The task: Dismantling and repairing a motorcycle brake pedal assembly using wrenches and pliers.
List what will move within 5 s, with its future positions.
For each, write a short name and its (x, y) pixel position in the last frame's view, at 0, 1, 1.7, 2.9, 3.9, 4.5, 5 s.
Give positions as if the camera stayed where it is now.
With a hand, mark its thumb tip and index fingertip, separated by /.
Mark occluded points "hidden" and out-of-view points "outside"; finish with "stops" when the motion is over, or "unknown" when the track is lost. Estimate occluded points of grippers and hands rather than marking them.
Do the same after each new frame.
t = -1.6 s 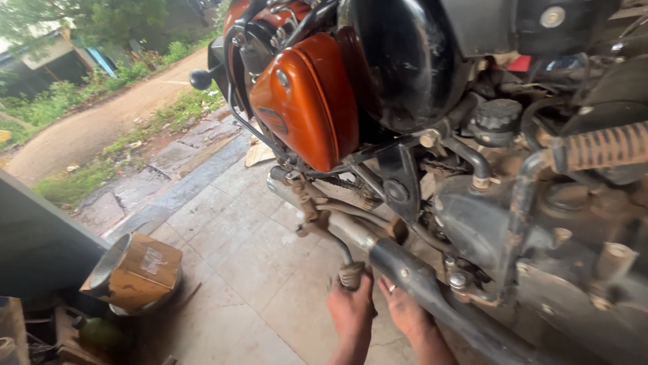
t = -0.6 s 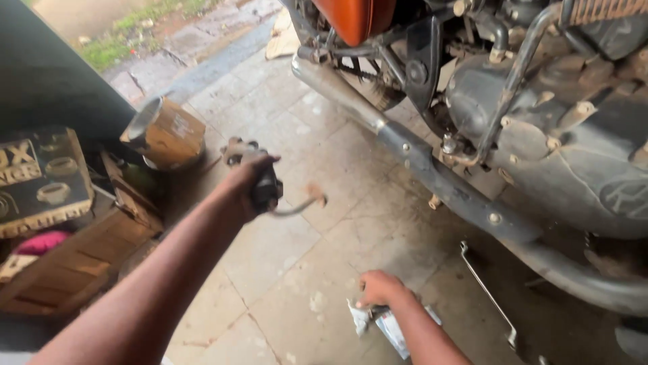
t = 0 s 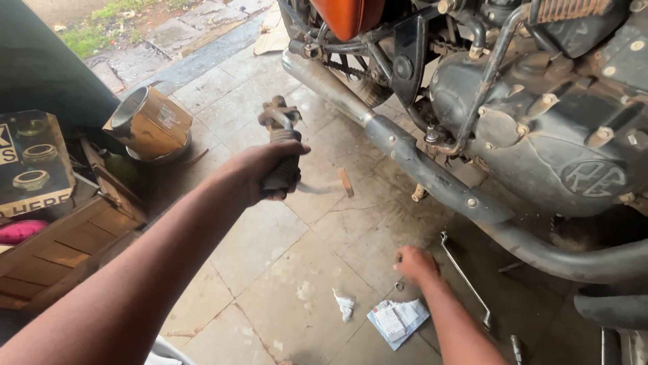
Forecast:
rusty brake pedal and footrest assembly: (282, 140) (391, 247) (379, 248) (367, 255) (373, 250) (376, 247) (377, 244)
left hand: (306, 146)/(296, 158) (308, 309)/(295, 296) (298, 288)/(283, 275) (309, 287)/(292, 277) (293, 265)/(290, 256) (306, 280)/(299, 262) (313, 260)/(312, 244)
right hand: (392, 269)/(396, 261) (430, 218)/(392, 207) (416, 226)/(404, 238) (396, 236)/(385, 251) (404, 230)/(395, 244) stops

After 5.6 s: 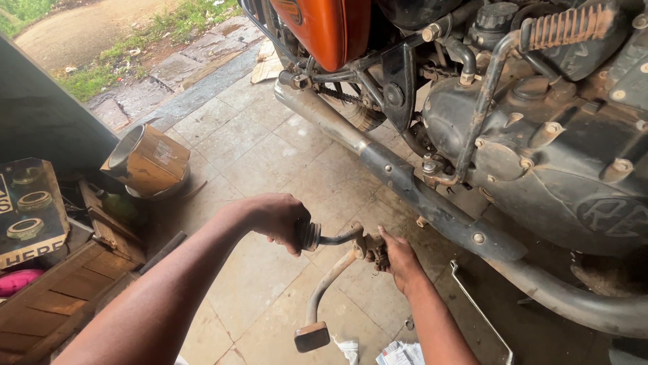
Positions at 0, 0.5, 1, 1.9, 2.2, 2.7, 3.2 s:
rusty brake pedal and footrest assembly: (355, 242) (354, 234) (348, 229) (338, 223) (350, 228) (351, 231) (353, 234)
small rusty mounting bolt: hidden (382, 248) (379, 248) (416, 282) hidden hidden hidden
left hand: (295, 256)/(294, 241) (290, 251)/(291, 238) (284, 248)/(284, 236) (275, 238)/(274, 228) (277, 242)/(280, 233) (267, 246)/(275, 236) (258, 247)/(275, 238)
right hand: (380, 228)/(368, 240) (393, 230)/(377, 235) (376, 248)/(372, 241) (406, 284)/(412, 276) (374, 252)/(380, 224) (382, 245)/(379, 235) (388, 235)/(384, 216)

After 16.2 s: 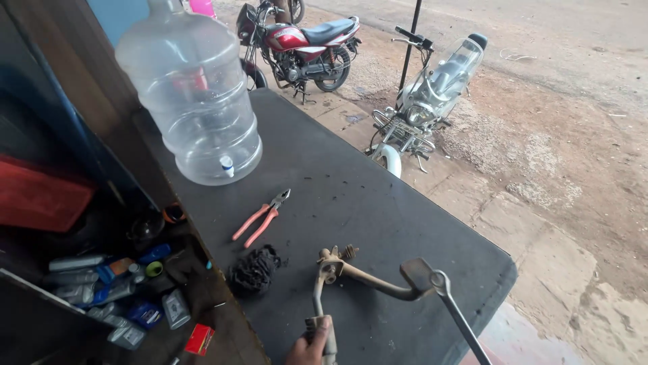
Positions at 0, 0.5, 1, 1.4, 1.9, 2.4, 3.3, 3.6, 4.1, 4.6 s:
rusty brake pedal and footrest assembly: (332, 270) (323, 257) (326, 278) (338, 271) (331, 274) (335, 276) (338, 275) (341, 276) stops
steel ring wrench: hidden (441, 283) (398, 266) (374, 281) (376, 282) (377, 279) (378, 296) (369, 305) (372, 308) (371, 312)
metal Allen key: hidden hidden hidden hidden hidden (400, 265) (334, 240) (335, 246) (333, 251) (339, 242)
left hand: (324, 323)/(327, 325) (318, 316)/(308, 324) (326, 342)/(303, 354) (342, 321)/(319, 321) (351, 284)/(336, 287) (362, 289)/(333, 288) (364, 287)/(351, 289) (361, 290)/(351, 291) (365, 295)/(354, 295) (363, 296)/(356, 297)

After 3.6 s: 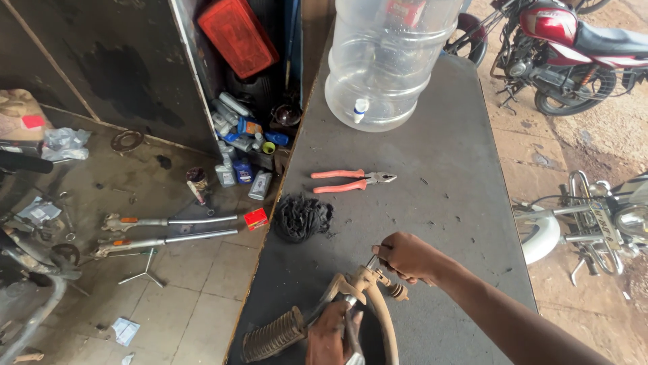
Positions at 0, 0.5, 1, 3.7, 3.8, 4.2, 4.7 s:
rusty brake pedal and footrest assembly: (354, 286) (353, 288) (354, 289) hidden (341, 289) (343, 290) (351, 297)
steel ring wrench: (352, 335) (354, 340) (350, 341) hidden (323, 331) (315, 342) (307, 364)
metal Allen key: (374, 259) (370, 261) (378, 259) (371, 243) (368, 244) (370, 250) (387, 276)
right hand: (371, 246)/(390, 268) (360, 247)/(383, 260) (371, 244)/(391, 264) (370, 239)/(382, 244) (367, 237)/(380, 248) (372, 242)/(383, 253) (393, 278)/(402, 274)

